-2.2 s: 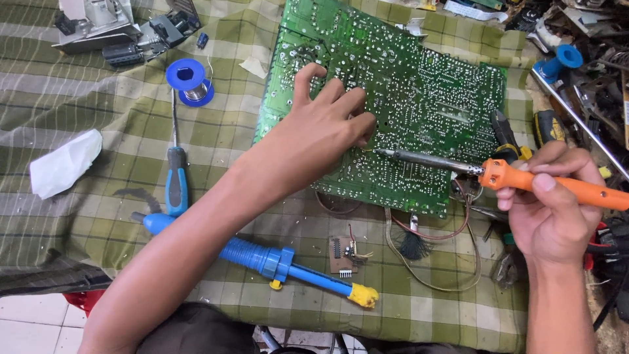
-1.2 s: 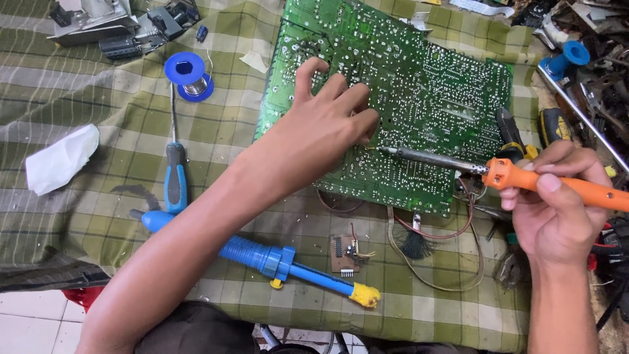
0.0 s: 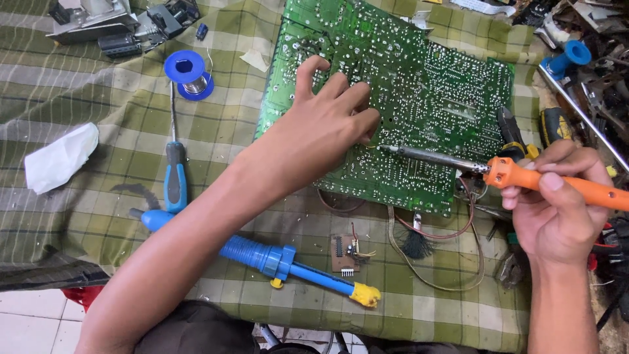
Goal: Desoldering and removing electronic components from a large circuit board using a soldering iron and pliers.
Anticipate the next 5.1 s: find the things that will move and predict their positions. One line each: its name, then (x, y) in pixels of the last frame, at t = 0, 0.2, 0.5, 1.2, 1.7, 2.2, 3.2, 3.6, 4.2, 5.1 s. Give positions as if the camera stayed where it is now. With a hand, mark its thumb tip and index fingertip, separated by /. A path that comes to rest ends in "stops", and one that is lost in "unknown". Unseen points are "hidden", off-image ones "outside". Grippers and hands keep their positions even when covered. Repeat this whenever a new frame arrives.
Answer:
left hand: (330, 121)/(358, 133) (335, 123)/(358, 131) (342, 123)/(358, 131) (345, 126)/(359, 132) (338, 126)/(360, 134) (342, 125)/(361, 131) (341, 124)/(360, 129) (331, 122)/(360, 134) stops

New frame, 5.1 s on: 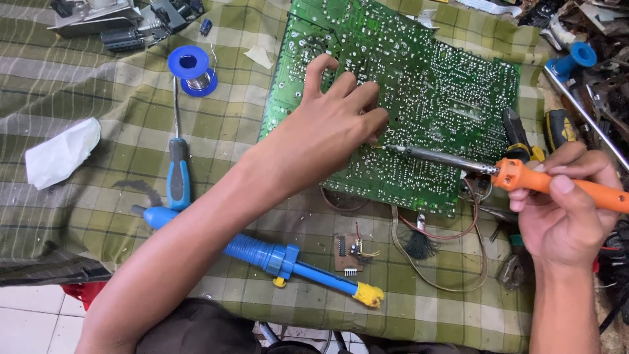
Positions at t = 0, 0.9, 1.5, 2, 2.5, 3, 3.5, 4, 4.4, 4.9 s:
orange soldering iron: (513, 175) (514, 176) (511, 175) (520, 173) (541, 170) outside outside outside outside outside
left hand: (341, 119)/(365, 131) (342, 123)/(366, 133) (341, 121)/(364, 132) (341, 118)/(369, 128) (339, 114)/(394, 122) (359, 127)/(410, 124) (367, 145)/(420, 128) (376, 135)/(411, 126) (368, 124)/(404, 131) (405, 140)/(405, 134)
right hand: (557, 179)/(561, 178) (559, 179)/(562, 179) (556, 179)/(560, 180) (567, 178)/(571, 178) (595, 176)/(599, 178) outside outside outside outside (560, 95)/(586, 79)

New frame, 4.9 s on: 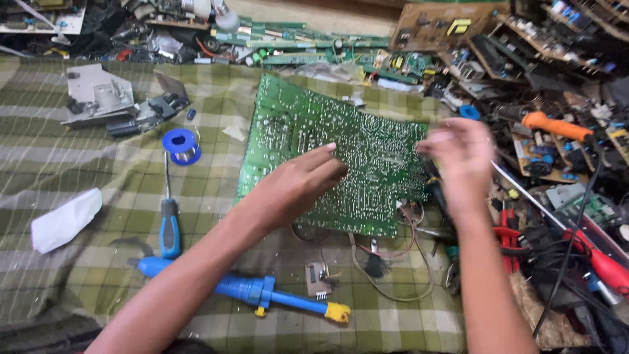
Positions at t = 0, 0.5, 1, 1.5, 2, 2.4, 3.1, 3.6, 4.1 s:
yellow and black cutting pliers: (434, 183) (434, 183) (434, 183) (434, 183) (448, 194) (464, 173) (390, 184) (385, 182) (385, 187)
short thin yellow wire: hidden (349, 179) (348, 181) (343, 187) hidden hidden (334, 166) stops
left hand: (339, 179)/(338, 176) (345, 189)/(339, 179) (335, 179)/(334, 172) (344, 187)/(335, 183) (338, 179)/(333, 173) (336, 174)/(331, 171) (334, 174)/(332, 165) stops
right hand: (432, 142)/(445, 132) (351, 181)/(354, 178) (361, 174)/(365, 173) (347, 185)/(347, 181) (425, 188)/(450, 185) (460, 188)/(461, 185) (384, 193)/(398, 192) (380, 193)/(394, 190) (377, 195)/(395, 199)

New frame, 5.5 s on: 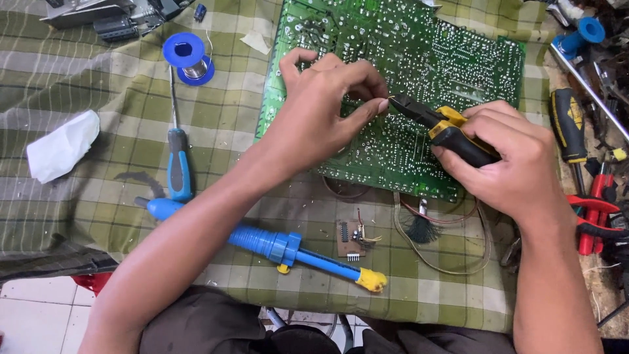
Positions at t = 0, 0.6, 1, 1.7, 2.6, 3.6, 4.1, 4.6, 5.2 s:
yellow and black cutting pliers: (448, 129) (449, 132) (456, 133) (461, 136) (462, 135) (463, 135) (467, 135) (468, 136) (460, 137)
short thin yellow wire: (388, 98) (390, 101) (393, 102) (394, 107) (396, 110) (398, 117) (397, 116) stops
left hand: (390, 109)/(384, 99) (390, 111)/(385, 102) (393, 116)/(389, 105) (391, 119)/(384, 112) (396, 126)/(390, 117) (399, 130)/(397, 119) (396, 127)/(390, 121) (397, 129)/(390, 122) (395, 127)/(385, 124)
right hand: (439, 146)/(456, 140) (445, 155)/(457, 112) (449, 148)/(464, 112) (450, 143)/(484, 161) (449, 148)/(485, 164) (448, 151)/(475, 159) (452, 156)/(476, 161) (451, 155)/(479, 163) (443, 156)/(476, 161)

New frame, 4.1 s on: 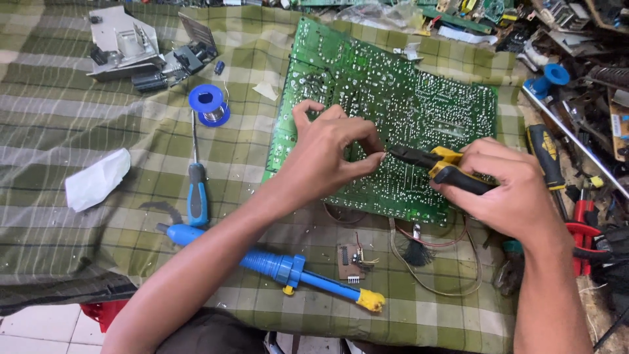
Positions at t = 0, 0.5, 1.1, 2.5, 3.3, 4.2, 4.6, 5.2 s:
yellow and black cutting pliers: (444, 166) (444, 166) (440, 168) (438, 166) (442, 162) (435, 174) (439, 170) (526, 138)
right hand: (435, 184)/(456, 188) (434, 184)/(458, 190) (428, 184)/(455, 188) (423, 183)/(454, 187) (441, 161)/(471, 187) (430, 191)/(464, 202) (429, 190)/(458, 189) (504, 149)/(532, 171)

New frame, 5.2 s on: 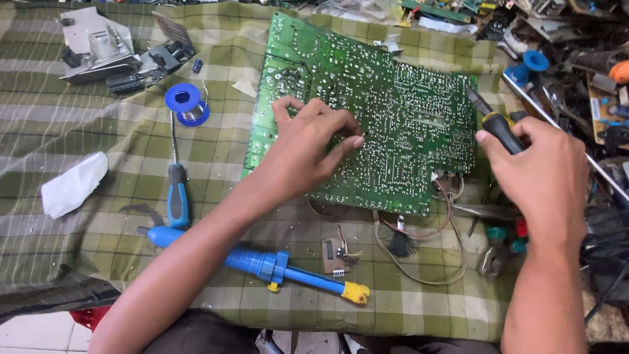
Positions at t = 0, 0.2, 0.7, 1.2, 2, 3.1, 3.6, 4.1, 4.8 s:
orange soldering iron: (619, 73) (619, 73) (619, 73) (619, 73) (619, 73) hidden (583, 133) (455, 185) (456, 184)
yellow and black cutting pliers: (501, 126) (505, 131) (492, 162) stops
short thin yellow wire: (363, 137) (366, 140) (375, 148) (384, 157) hidden hidden hidden hidden hidden
left hand: (364, 146)/(358, 142) (367, 150)/(361, 142) (372, 155)/(371, 145) (374, 160)/(376, 153) (355, 163)/(370, 157) (350, 157)/(347, 150) (345, 160)/(341, 154) (341, 156)/(335, 157) (342, 151)/(334, 159)
right hand: (480, 137)/(508, 158) (485, 144)/(509, 165) (411, 151)/(409, 133) (388, 152)/(399, 151) (619, 119)/(613, 118) unknown

